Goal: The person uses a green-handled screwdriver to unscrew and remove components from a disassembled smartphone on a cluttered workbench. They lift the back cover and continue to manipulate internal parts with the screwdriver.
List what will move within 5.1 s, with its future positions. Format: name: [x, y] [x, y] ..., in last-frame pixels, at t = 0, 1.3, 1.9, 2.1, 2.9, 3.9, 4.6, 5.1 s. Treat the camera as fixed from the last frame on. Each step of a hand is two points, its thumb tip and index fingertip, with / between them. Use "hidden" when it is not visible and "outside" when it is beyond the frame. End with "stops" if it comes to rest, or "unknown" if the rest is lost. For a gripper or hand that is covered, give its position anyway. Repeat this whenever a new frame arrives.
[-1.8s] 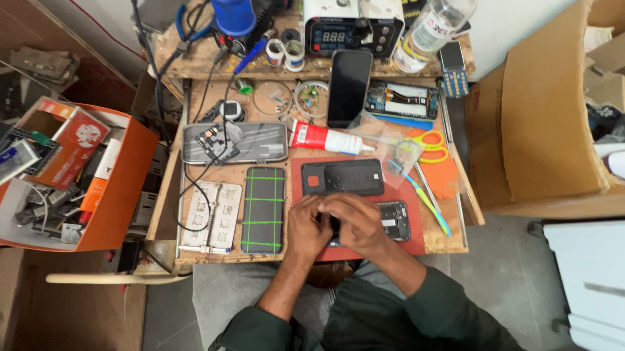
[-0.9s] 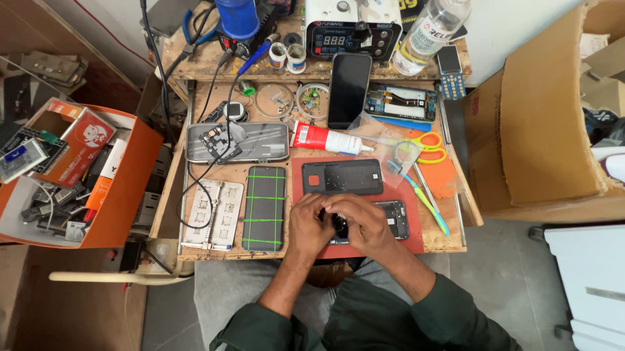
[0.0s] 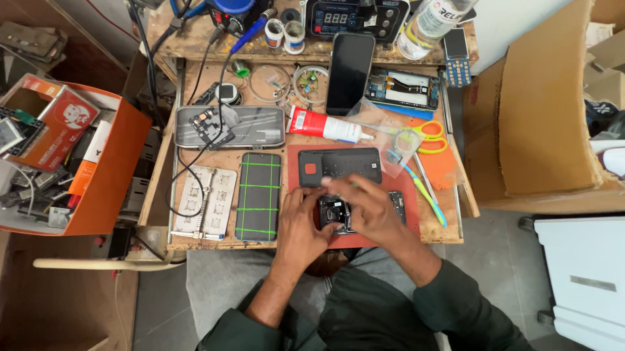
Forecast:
green-handled screwdriver: hidden hidden [395, 195] [396, 219] [365, 219] [379, 238] stops
left hand: [338, 227]/[324, 189] [335, 227]/[320, 196] [348, 235]/[322, 191] [347, 234]/[323, 194] [342, 224]/[337, 222] [341, 237]/[327, 188] [339, 233]/[329, 204] [340, 236]/[328, 207]
right hand: [356, 206]/[330, 186] [337, 200]/[328, 195] [384, 200]/[378, 182] [391, 226]/[387, 207] [363, 226]/[360, 229] [372, 241]/[362, 234] [371, 238]/[368, 241] [370, 240]/[368, 244]

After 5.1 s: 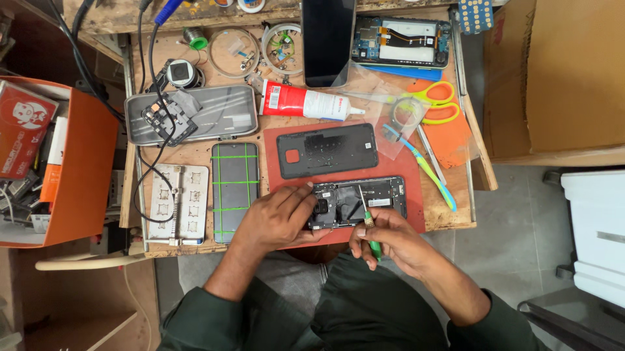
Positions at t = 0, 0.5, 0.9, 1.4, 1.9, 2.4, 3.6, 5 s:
green-handled screwdriver: [370, 223] [370, 225] [367, 224] [370, 224] [397, 193] [359, 163] [332, 176] hidden
left hand: [325, 228]/[310, 197] [306, 227]/[308, 217] [308, 231]/[307, 222] [307, 232]/[309, 222] [319, 227]/[304, 217] [325, 223]/[309, 223] [319, 210]/[304, 222] [313, 209]/[300, 211]
right hand: [362, 230]/[360, 233] [359, 229]/[352, 230] [356, 225]/[343, 224] [360, 231]/[351, 227] [402, 205]/[387, 178] [347, 169]/[358, 143] [324, 180]/[333, 159] [321, 174]/[336, 168]

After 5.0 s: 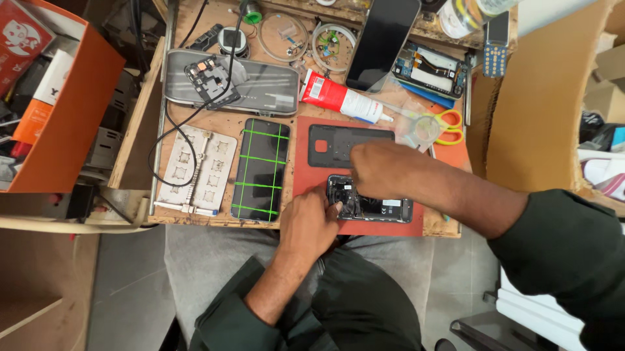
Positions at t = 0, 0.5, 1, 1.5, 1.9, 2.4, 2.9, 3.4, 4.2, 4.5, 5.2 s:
green-handled screwdriver: hidden hidden hidden hidden hidden hidden hidden hidden [386, 160] [398, 183] [378, 161]
right hand: [355, 174]/[367, 171] [357, 188]/[352, 173] [358, 190]/[365, 187] [354, 188]/[354, 186] [352, 187]/[357, 183] [353, 177]/[357, 164] [346, 187]/[349, 187] [355, 180]/[359, 179] [382, 169]/[376, 150] [413, 188]/[394, 166] [364, 174]/[402, 136]

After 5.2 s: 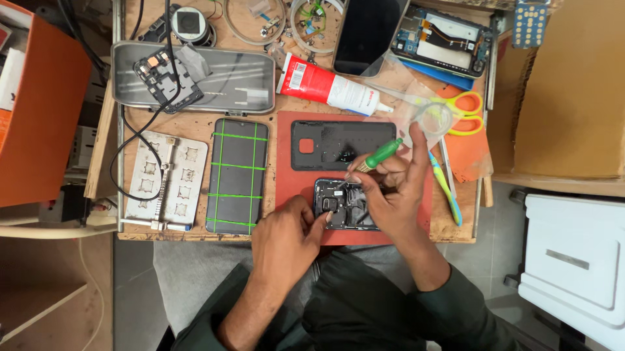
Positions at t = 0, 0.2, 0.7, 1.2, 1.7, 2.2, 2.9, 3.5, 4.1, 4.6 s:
green-handled screwdriver: [374, 159] [366, 163] [355, 175] [342, 181] hidden hidden [342, 183] [342, 185] [340, 187] [445, 187]
left hand: [328, 216]/[308, 223] [335, 228]/[307, 193] [334, 235]/[313, 177] [335, 235]/[317, 177] [333, 232]/[315, 175] [332, 236]/[315, 179] [334, 233]/[320, 188] [324, 206]/[325, 178] [328, 190]/[326, 178] [326, 192]/[328, 187]
right hand: [358, 173]/[405, 128] [351, 173]/[389, 136] [341, 183]/[368, 155] [326, 188]/[344, 172] [350, 185]/[341, 184] [339, 191]/[329, 186] [334, 186]/[327, 164] [340, 190]/[337, 171] [350, 191]/[338, 174] [454, 191]/[483, 162]

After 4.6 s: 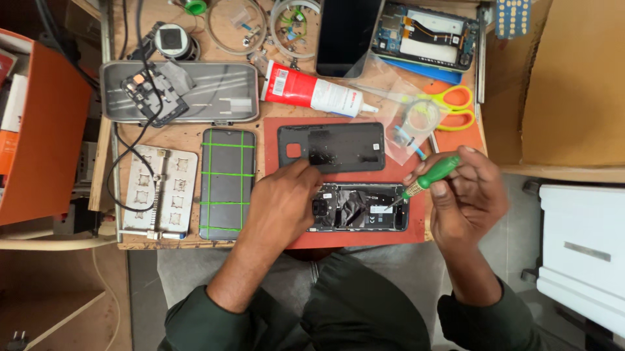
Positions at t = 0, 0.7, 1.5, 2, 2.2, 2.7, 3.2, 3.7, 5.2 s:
green-handled screwdriver: [426, 179] [404, 191] [356, 189] [338, 191] [339, 190] [346, 165] [366, 158] [376, 166] [364, 177]
black motherboard cover with foil flap: [333, 208] [333, 208] [333, 208] [324, 212] [324, 211] [307, 183] [292, 171] [252, 142] [292, 147]
left hand: [313, 189]/[314, 185] [314, 184]/[321, 179] [321, 242]/[312, 181] [311, 241]/[310, 190] [311, 238]/[309, 187] [296, 201]/[296, 190] [277, 179]/[288, 176] [236, 145]/[238, 123] [280, 143]/[284, 121]
right hand: [436, 182]/[461, 152] [415, 192]/[426, 156] [363, 193]/[350, 177] [352, 181]/[335, 179] [347, 181]/[336, 174] [354, 164]/[336, 149] [363, 156]/[354, 146] [372, 171]/[368, 158] [369, 174]/[343, 144]

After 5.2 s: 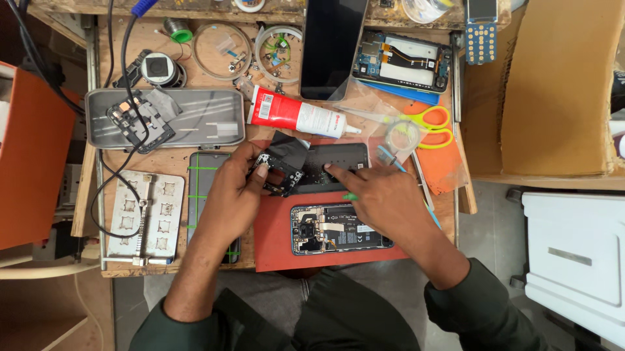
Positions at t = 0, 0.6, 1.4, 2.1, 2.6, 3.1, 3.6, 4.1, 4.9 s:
green-handled screwdriver: [350, 197] [343, 199] [360, 202] [328, 161] [317, 156] [307, 160] [299, 166] [349, 156] [375, 160]
black motherboard cover with foil flap: [279, 167] [284, 166] [291, 171] [292, 170] [290, 169] [288, 169] [284, 174] [297, 167] [292, 171]
left hand: [265, 166]/[269, 144] [268, 167]/[275, 147] [272, 169]/[275, 159] [286, 197]/[281, 143] [288, 196]/[275, 140] [290, 198]/[279, 141] [290, 197]/[286, 142] [283, 195]/[283, 146] [283, 196]/[273, 155]
right hand: [354, 193]/[328, 165] [355, 193]/[324, 168] [369, 199]/[339, 169] [303, 170]/[311, 152] [300, 164]/[305, 146] [292, 163]/[297, 152] [291, 167]/[287, 151] [336, 162]/[336, 142] [368, 168]/[371, 144]

